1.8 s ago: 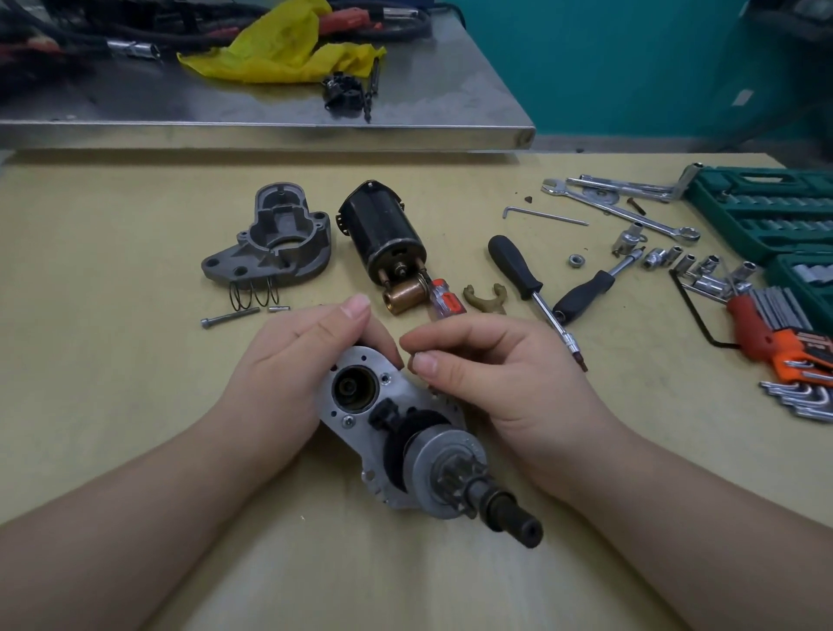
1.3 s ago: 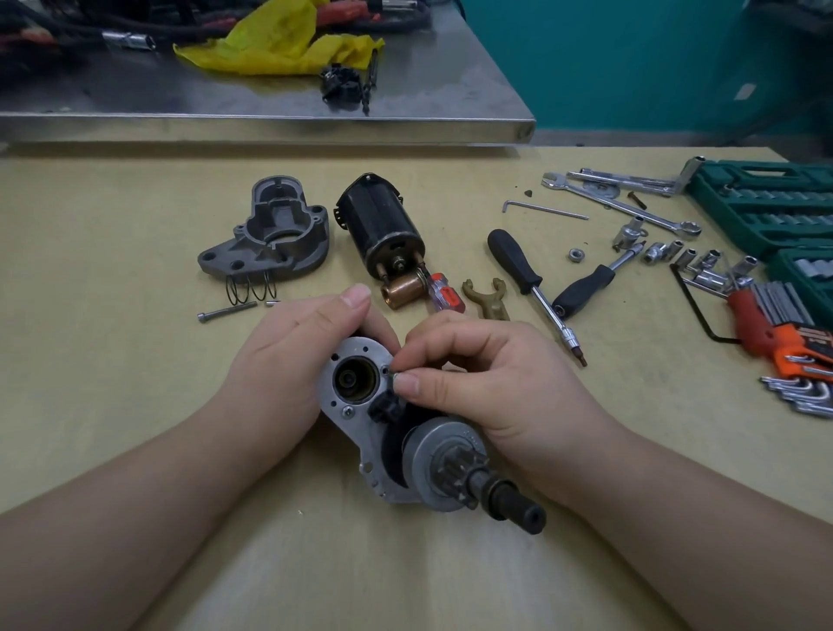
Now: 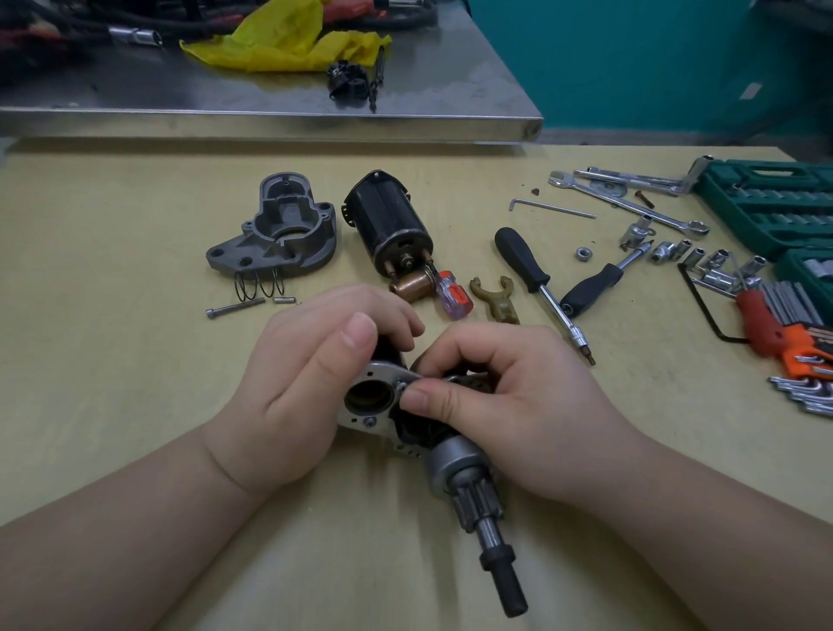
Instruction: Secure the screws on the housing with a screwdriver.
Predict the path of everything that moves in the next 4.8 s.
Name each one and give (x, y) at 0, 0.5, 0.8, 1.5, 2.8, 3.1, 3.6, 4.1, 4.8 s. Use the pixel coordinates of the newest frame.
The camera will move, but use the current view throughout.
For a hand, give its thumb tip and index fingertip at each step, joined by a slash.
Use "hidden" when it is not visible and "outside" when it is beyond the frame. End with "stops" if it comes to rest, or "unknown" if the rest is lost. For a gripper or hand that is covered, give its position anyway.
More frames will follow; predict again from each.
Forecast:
starter drive and solenoid assembly: (429, 436) (394, 431) (393, 427) (405, 424) (446, 419) (452, 419) (425, 372) (424, 372) (423, 380)
stubby red and clear screwdriver: (450, 291) (450, 291) (450, 291) (450, 291) (450, 291) (450, 291) (451, 287) (489, 255) (496, 254)
small silver screw: (401, 388) (381, 450) (383, 435) (391, 424) (416, 363) hidden hidden hidden hidden
left hand: (360, 300)/(398, 342) (324, 285)/(388, 344) (351, 273)/(382, 342) (364, 297)/(377, 349) (414, 361)/(430, 355) (419, 366)/(435, 362) (385, 329)/(392, 326) (385, 332)/(390, 327) (400, 332)/(403, 335)
right hand: (403, 394)/(421, 393) (391, 430)/(418, 423) (395, 428)/(419, 414) (399, 418)/(418, 407) (415, 369)/(441, 379) (444, 341)/(448, 354) (462, 333)/(431, 322) (516, 253)/(505, 236) (499, 255)/(509, 194)

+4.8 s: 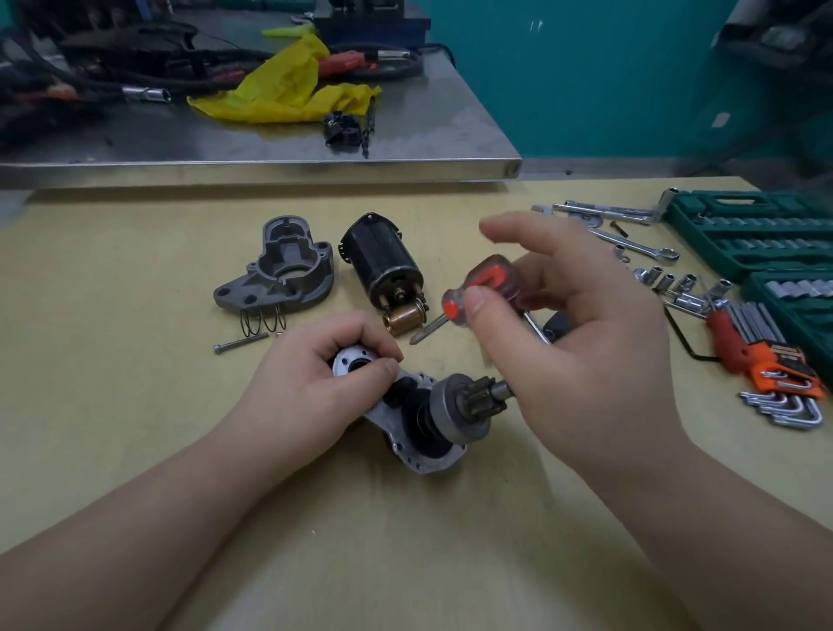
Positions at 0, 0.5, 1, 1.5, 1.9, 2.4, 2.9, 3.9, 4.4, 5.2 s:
stubby red and clear screwdriver: (474, 294) (453, 334) (450, 333) (450, 334) (447, 334) (440, 337) (444, 334) (440, 337) stops
left hand: (395, 362)/(397, 365) (382, 378)/(395, 364) (384, 375)/(392, 369) (384, 374)/(391, 367) (384, 376)/(390, 369) (381, 377)/(388, 368) (339, 309)/(397, 352) (354, 333)/(389, 364) (349, 334)/(388, 357) (347, 342)/(388, 357)
right hand: (477, 294)/(483, 243) (457, 339)/(461, 298) (455, 338)/(463, 292) (460, 341)/(461, 294) (443, 341)/(460, 293) (458, 327)/(454, 285) (480, 323)/(460, 284) (461, 326)/(455, 289) (458, 330)/(451, 298) (461, 330)/(452, 297)

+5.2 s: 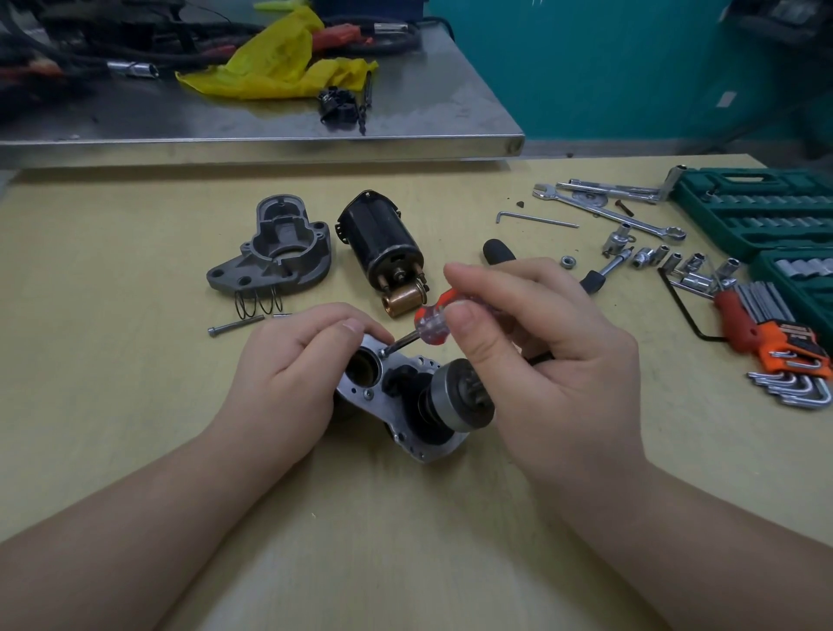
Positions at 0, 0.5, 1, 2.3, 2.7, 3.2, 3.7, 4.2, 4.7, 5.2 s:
right hand: (464, 307)/(455, 272) (471, 307)/(459, 268) (479, 313)/(460, 276) (471, 315)/(455, 273) (474, 317)/(458, 271) (467, 313)/(457, 269) (458, 306)/(459, 263) (474, 305)/(466, 254) stops

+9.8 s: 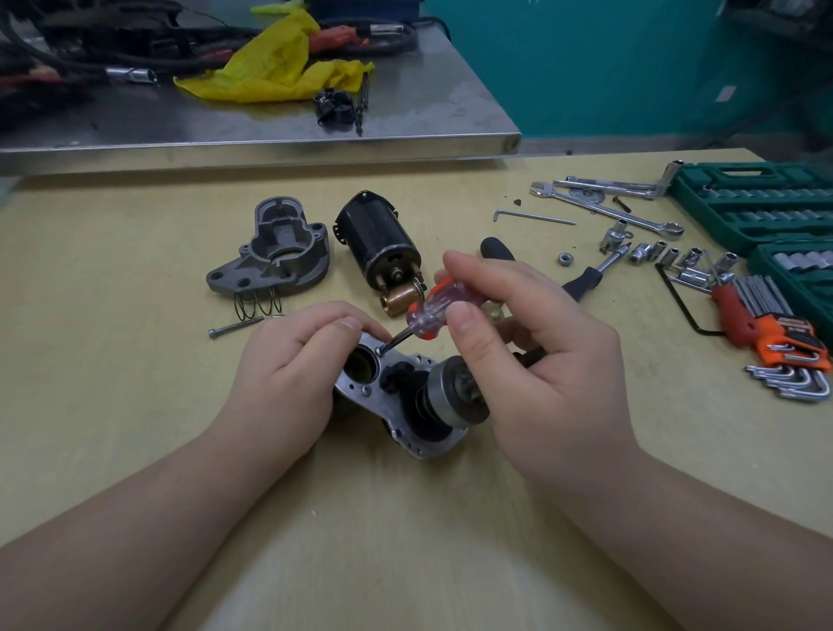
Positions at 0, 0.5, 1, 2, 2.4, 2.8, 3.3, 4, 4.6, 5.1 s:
right hand: (459, 311)/(451, 260) (461, 311)/(448, 268) (443, 313)/(445, 275) (435, 307)/(436, 275) (434, 323)/(422, 261) (439, 323)/(417, 272) (429, 312)/(430, 269) (452, 322)/(426, 257) (449, 316)/(422, 266) (448, 328)/(431, 277)

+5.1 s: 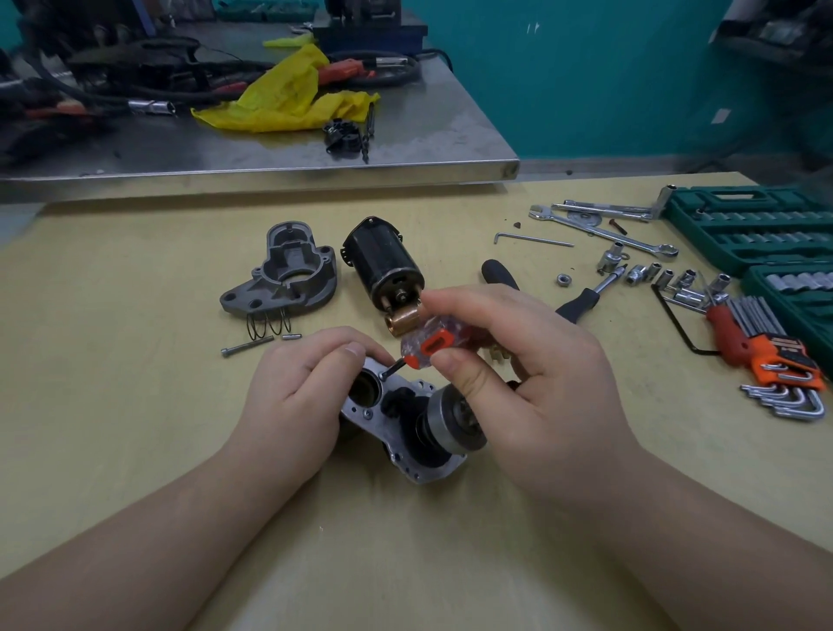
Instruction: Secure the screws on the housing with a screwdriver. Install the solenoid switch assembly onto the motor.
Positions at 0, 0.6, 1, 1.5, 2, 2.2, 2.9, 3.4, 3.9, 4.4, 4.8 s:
starter drive and solenoid assembly: (410, 415) (424, 419) (418, 422) (424, 410) (417, 439) (392, 444) (367, 475) stops
stubby red and clear screwdriver: (429, 341) (531, 267) (481, 322) (449, 323) (439, 325) hidden hidden hidden hidden hidden hidden
copper solenoid plunger: (405, 320) (405, 320) (405, 320) (405, 320) (405, 320) (405, 314) (412, 321) (377, 289) (382, 333) (381, 332) (367, 321)
coil spring: (268, 325) (268, 325) (268, 325) (268, 325) (268, 325) (268, 325) (278, 329) (306, 326) (337, 322) (342, 321) (354, 321)
left hand: (349, 345)/(392, 357) (373, 378)/(388, 374) (376, 377)/(389, 378) (418, 390)/(419, 379) (432, 426)/(430, 402) (429, 416)/(418, 390) (282, 331)/(287, 321) (308, 289)/(314, 301) (311, 290)/(335, 308) (315, 290)/(344, 291) (322, 291)/(353, 293)
right hand: (450, 349)/(434, 302) (547, 270)/(549, 232) (479, 333)/(454, 313) (483, 333)/(456, 314) (444, 290)/(417, 275) (402, 326)/(388, 307) (409, 328)/(406, 317) (365, 305)/(359, 285) (373, 347)/(375, 316) (364, 353)/(371, 306) (382, 336)/(381, 293)

